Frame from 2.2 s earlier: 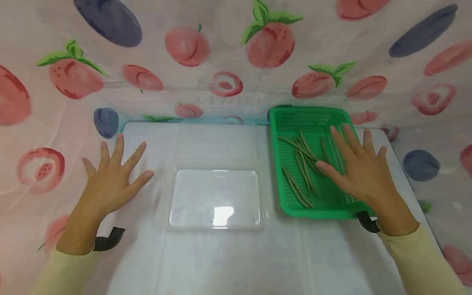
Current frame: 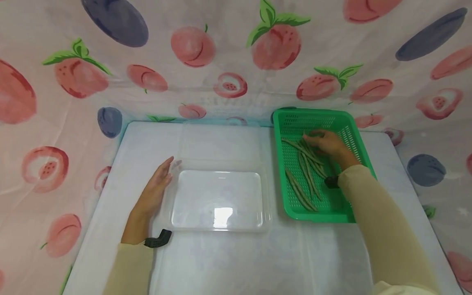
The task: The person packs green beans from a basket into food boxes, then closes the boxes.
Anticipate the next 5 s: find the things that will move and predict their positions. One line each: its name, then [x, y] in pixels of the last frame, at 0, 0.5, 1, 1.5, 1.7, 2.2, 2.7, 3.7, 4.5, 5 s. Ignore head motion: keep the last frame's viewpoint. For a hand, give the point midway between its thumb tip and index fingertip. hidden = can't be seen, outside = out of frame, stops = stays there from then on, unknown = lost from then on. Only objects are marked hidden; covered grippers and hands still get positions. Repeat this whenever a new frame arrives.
green bean: [310, 149] [310, 148] [312, 148] [315, 146] [314, 145] [318, 140] [315, 143] [274, 148] [237, 157] [217, 168]
right hand: [307, 135] [306, 141] [311, 142] [312, 137] [312, 136] [317, 127] [313, 129] [273, 137] [235, 148] [214, 159]

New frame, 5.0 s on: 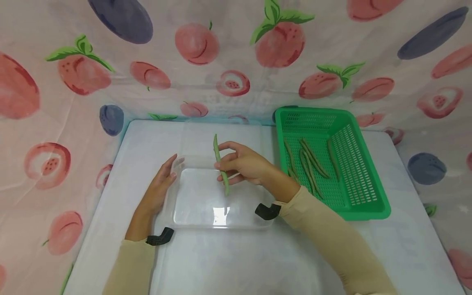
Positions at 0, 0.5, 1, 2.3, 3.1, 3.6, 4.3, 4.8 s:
green bean: [221, 165] [206, 172] [195, 182] [188, 188] [195, 197] stops
right hand: [217, 157] [201, 164] [191, 174] [189, 178] [216, 161] [265, 133] [306, 127] [314, 136]

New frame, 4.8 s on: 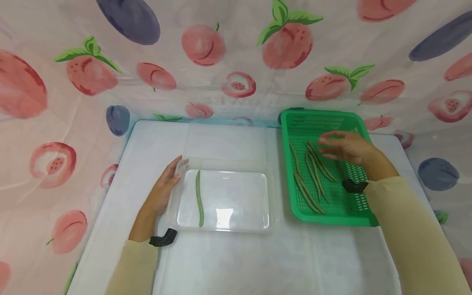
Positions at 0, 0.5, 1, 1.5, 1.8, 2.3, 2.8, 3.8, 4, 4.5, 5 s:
green bean: [322, 161] [322, 161] [322, 161] [322, 161] [321, 160] [321, 157] [322, 162] [310, 161] [307, 160] [293, 162] [276, 160]
right hand: [321, 139] [316, 145] [312, 148] [311, 153] [313, 151] [314, 146] [315, 151] [306, 147] [303, 147] [289, 153] [273, 151]

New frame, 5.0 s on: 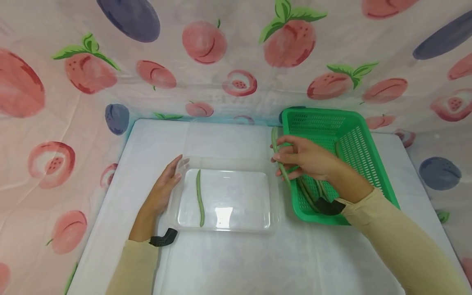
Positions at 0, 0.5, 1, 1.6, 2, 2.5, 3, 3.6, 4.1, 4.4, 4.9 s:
green bean: [280, 160] [260, 166] [244, 172] [230, 175] [220, 177] [213, 180] [211, 180] [205, 191] [216, 198] stops
right hand: [275, 151] [254, 157] [239, 162] [225, 166] [214, 170] [208, 173] [207, 172] [208, 176] [216, 173] [231, 161] [275, 137]

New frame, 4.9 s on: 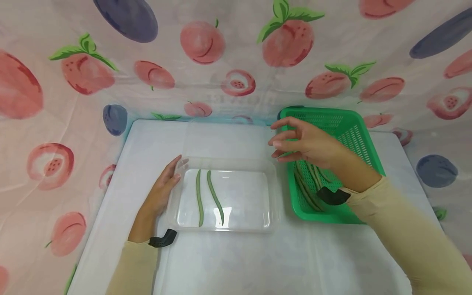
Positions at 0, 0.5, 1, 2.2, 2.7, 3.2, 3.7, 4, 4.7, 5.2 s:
green bean: [339, 162] [339, 162] [339, 162] [339, 160] [333, 161] [326, 165] [325, 165] [327, 162] [326, 160] [316, 163]
right hand: [274, 136] [308, 134] [325, 135] [329, 144] [323, 147] [315, 158] [316, 158] [317, 151] [318, 144] [310, 149]

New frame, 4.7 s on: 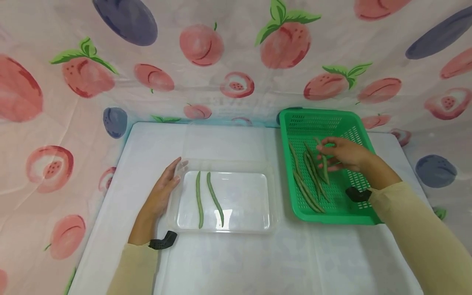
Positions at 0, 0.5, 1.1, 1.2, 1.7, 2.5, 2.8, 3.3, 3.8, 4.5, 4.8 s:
green bean: [324, 160] [314, 163] [306, 164] [304, 163] [293, 164] [276, 168] [264, 170] [245, 178] [233, 184] [226, 186] [226, 185]
right hand: [317, 145] [309, 150] [299, 151] [298, 152] [285, 153] [268, 158] [258, 160] [238, 168] [224, 174] [219, 175] [218, 175]

